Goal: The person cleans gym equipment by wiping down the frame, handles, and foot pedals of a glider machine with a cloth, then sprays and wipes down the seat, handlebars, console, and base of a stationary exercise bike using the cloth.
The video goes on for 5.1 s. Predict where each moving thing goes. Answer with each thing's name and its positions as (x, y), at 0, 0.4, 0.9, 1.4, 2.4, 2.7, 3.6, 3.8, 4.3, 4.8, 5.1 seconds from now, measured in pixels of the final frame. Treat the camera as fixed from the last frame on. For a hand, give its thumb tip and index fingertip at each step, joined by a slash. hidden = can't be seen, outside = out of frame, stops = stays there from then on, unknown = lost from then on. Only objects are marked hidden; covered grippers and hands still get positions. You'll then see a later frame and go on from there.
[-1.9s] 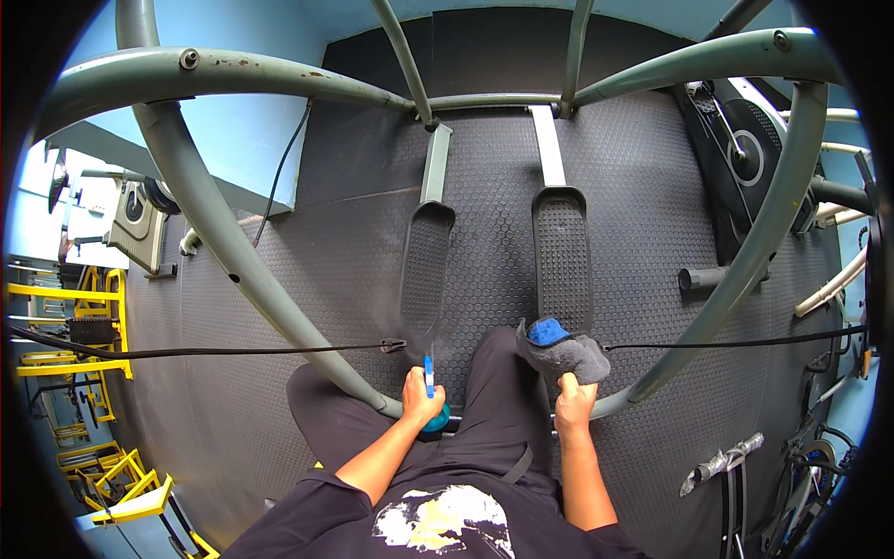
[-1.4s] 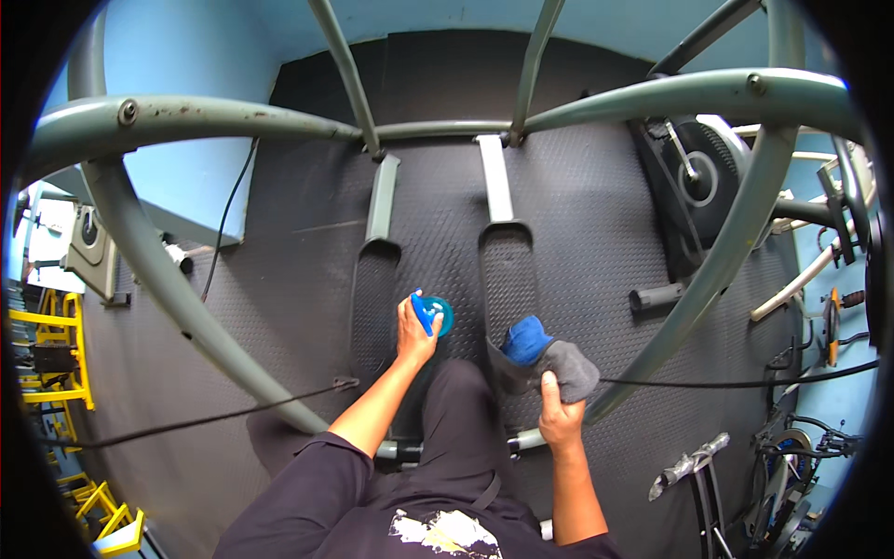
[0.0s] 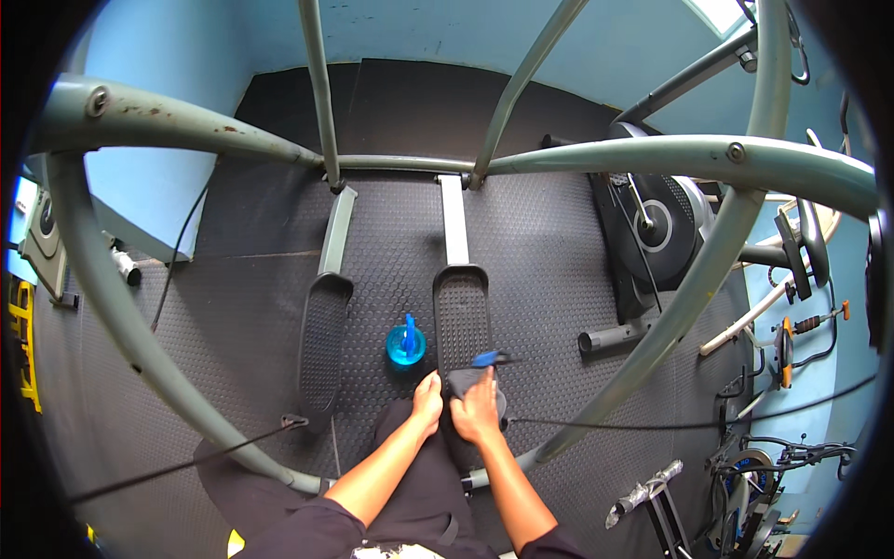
gray and blue cloth: (478, 377) (471, 323) (465, 324) (461, 317) (466, 375) (464, 343) (462, 393) (456, 417) (357, 381) (370, 395) (339, 340)
left hand: (436, 375)/(444, 369) (435, 386)/(442, 382) (437, 385)/(447, 379) (431, 380)/(439, 375) (436, 357)/(447, 351) (435, 368)/(445, 363) (430, 358)/(438, 350) (444, 373)/(435, 363) (340, 392)/(330, 365) (361, 429)/(362, 428) (272, 444)/(277, 434)
right hand: (454, 401)/(474, 378) (437, 306)/(462, 276) (439, 308)/(454, 278) (443, 291)/(472, 268) (446, 394)/(455, 366) (449, 311)/(461, 281) (445, 423)/(451, 392) (462, 441)/(463, 414) (375, 400)/(365, 378) (351, 397)/(380, 363) (334, 332)/(334, 305)

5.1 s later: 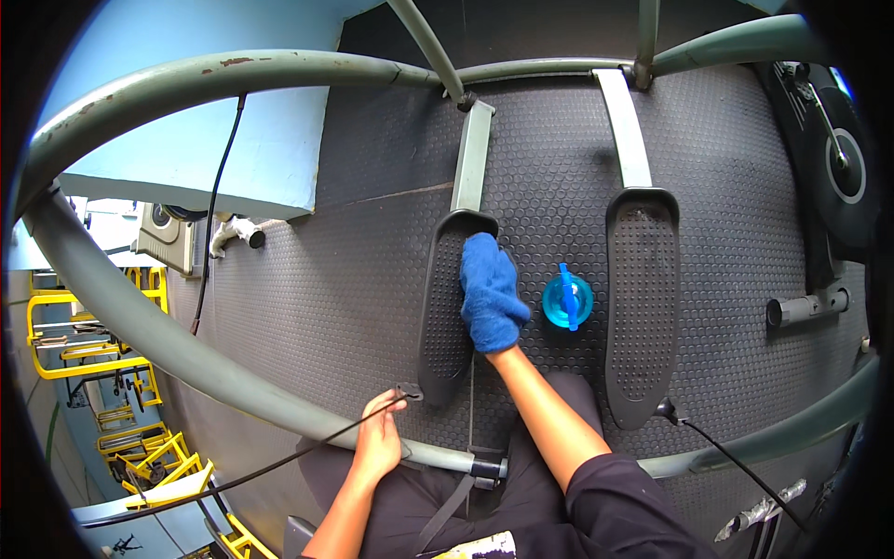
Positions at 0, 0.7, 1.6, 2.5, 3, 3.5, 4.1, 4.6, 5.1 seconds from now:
blue spray bottle: (567, 299) (567, 299) (567, 299) (567, 299) (567, 299) (568, 290) (504, 360) (466, 450) (437, 518)
gray and blue cloth: (490, 291) (491, 247) (496, 243) (490, 311) (489, 363) (530, 343) (509, 422) (466, 510) (447, 558)
left hand: (392, 413)/(402, 402) (450, 301)/(468, 293) (455, 321)/(468, 311) (448, 293)/(467, 283) (423, 283)/(448, 272) (383, 354)/(396, 364) (452, 456)/(435, 454) (486, 469)/(454, 439) (428, 538)/(414, 504)
right hand: (484, 279)/(484, 247) (454, 258)/(461, 224) (461, 260)/(486, 216) (461, 323)/(493, 293) (487, 348)/(504, 337) (540, 321)/(608, 287) (508, 400)/(532, 399) (416, 509)/(447, 498) outside

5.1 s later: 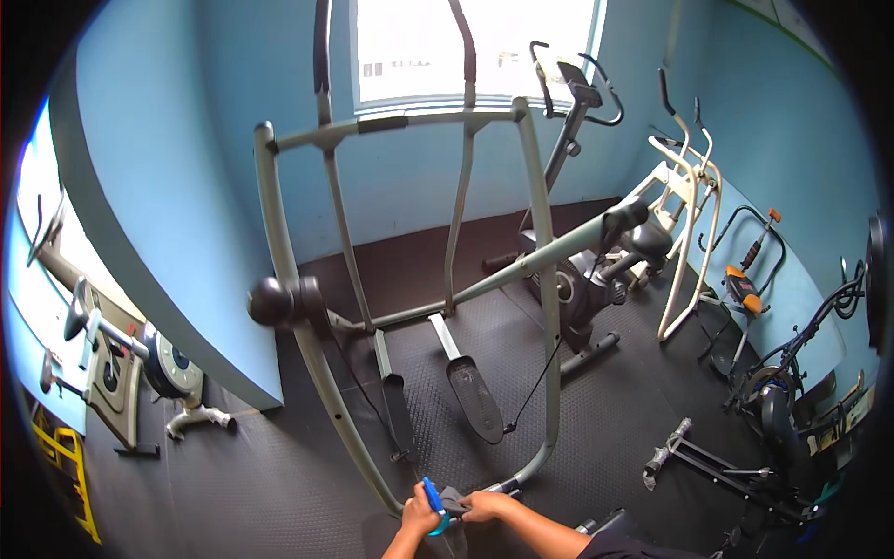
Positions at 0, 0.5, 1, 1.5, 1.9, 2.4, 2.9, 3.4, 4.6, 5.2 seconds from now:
blue spray bottle: (436, 509) (514, 523) (646, 425) (687, 300) (658, 269) (655, 283) (683, 279) (693, 264) (697, 251) (692, 270)
gray and blue cloth: (453, 500) (532, 501) (628, 372) (694, 259) (664, 238) (705, 195) (671, 203) (687, 206) (643, 242) (627, 248)
left hand: (438, 502)/(422, 484) (519, 531)/(530, 481) (654, 427)/(656, 389) (703, 295)/(684, 269) (668, 257)/(654, 244) (660, 263)/(647, 259) (674, 260)/(668, 261) (689, 247)/(680, 242) (696, 241)/(685, 235) (690, 260)/(678, 257)
right hand: (460, 518)/(461, 508) (513, 511)/(511, 501) (652, 369)/(626, 366) (714, 256)/(687, 263) (676, 236)/(669, 236) (718, 193)/(709, 194) (683, 197)/(684, 202) (686, 197)/(684, 198) (660, 254)/(646, 245) (635, 267)/(621, 264)

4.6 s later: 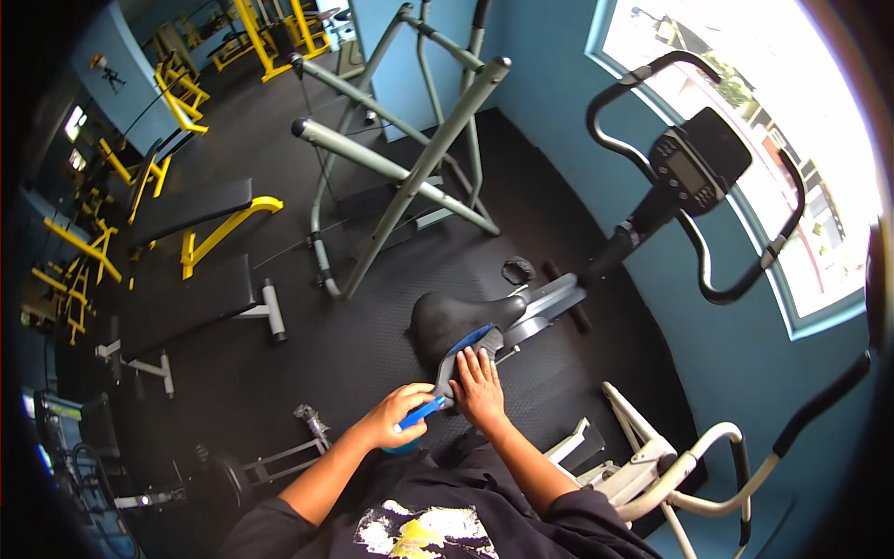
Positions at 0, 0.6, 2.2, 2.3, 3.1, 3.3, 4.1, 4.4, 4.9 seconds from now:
blue spray bottle: (412, 428) (394, 411) (372, 395) (371, 396) (429, 428) (467, 427) (557, 405) (607, 336) (648, 294)
gray and blue cloth: (468, 352) (457, 320) (466, 333) (464, 333) (481, 421) (521, 415) (629, 376) (746, 354) (767, 172)
left hand: (420, 423)/(435, 402) (402, 407)/(415, 388) (377, 391)/(391, 373) (377, 392)/(390, 374) (444, 430)/(468, 420) (484, 430)/(511, 420) (569, 409)/(606, 403) (619, 340)/(640, 326) (658, 292)/(669, 278)
right hand: (450, 383)/(461, 354) (415, 312)/(428, 301) (415, 322)/(424, 294) (414, 325)/(420, 296) (492, 443)/(498, 412) (515, 437)/(531, 415) (651, 396)/(653, 368) (759, 346)/(759, 336) (767, 164)/(768, 157)

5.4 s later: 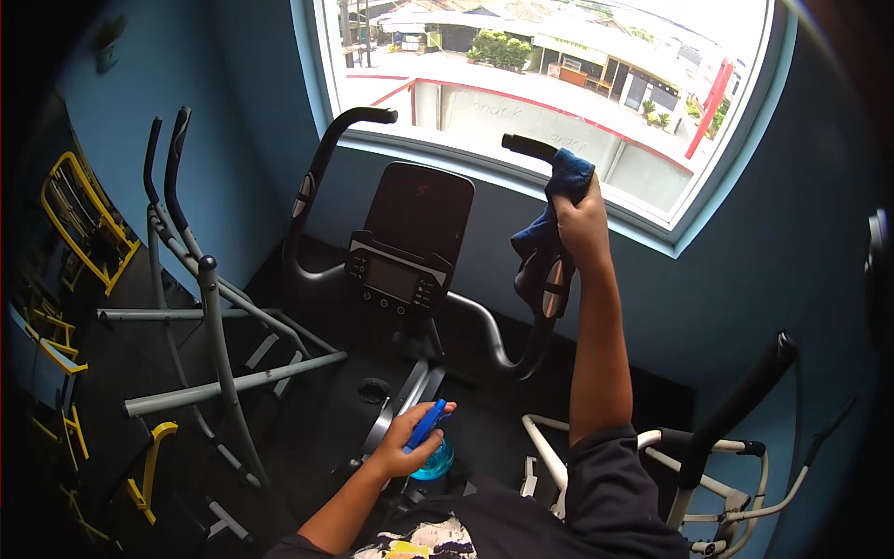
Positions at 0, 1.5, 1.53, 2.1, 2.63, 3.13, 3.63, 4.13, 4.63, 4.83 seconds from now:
blue spray bottle: (429, 444) (412, 471) (411, 470) (392, 479) (396, 480) (385, 478) (377, 500) (356, 515) (300, 521) (273, 515)
gray and blue cloth: (553, 217) (500, 347) (494, 344) (562, 353) (538, 340) (509, 328) (505, 304) (473, 290) (505, 367) (450, 441)
left hand: (440, 435)/(449, 407) (420, 461)/(428, 438) (418, 461)/(426, 438) (401, 468)/(406, 445) (405, 471)/(413, 448) (391, 469)/(395, 447) (383, 491)/(388, 470) (364, 505)/(364, 485) (306, 511)/(309, 494) (281, 509)/(287, 491)
right hand: (553, 188)/(565, 171) (496, 348)/(497, 347) (496, 349)/(495, 347) (522, 396)/(519, 369) (499, 357)/(496, 334) (451, 296)/(450, 290) (484, 314)/(484, 291) (443, 297)/(431, 288) (482, 385)/(487, 351) (439, 460)/(450, 423)

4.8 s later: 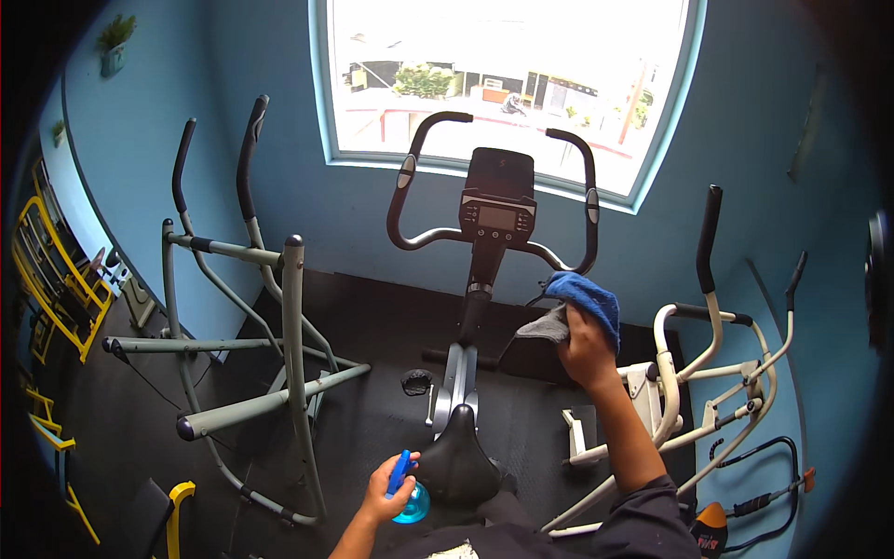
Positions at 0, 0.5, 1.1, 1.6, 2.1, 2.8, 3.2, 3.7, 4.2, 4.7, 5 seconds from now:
blue spray bottle: (407, 491) (431, 453) (392, 281) (380, 267) (375, 266) (373, 288) (348, 311) (368, 312) (357, 327) (384, 339) (401, 335)
gray and blue cloth: (577, 307) (501, 433) (463, 335) (467, 163) (433, 167) (407, 229) (415, 181) (428, 251) (445, 248) (453, 324) (505, 308)
left hand: (415, 478)/(417, 455) (437, 442)/(446, 419) (396, 275)/(400, 227) (391, 262)/(399, 214) (386, 266)/(399, 217) (378, 287)/(384, 258) (354, 311)/(367, 276) (372, 311)/(385, 277) (362, 326)/(375, 292) (391, 341)/(416, 316) (406, 334)/(432, 305)
right hand: (571, 329)/(574, 293) (485, 416)/(497, 401) (472, 309)/(468, 300) (484, 130)/(476, 132) (446, 133)/(442, 137) (400, 224)/(404, 228) (419, 159)/(420, 172) (407, 261)/(416, 247) (436, 259)/(438, 240) (470, 333)/(460, 318) (455, 318)/(488, 290)

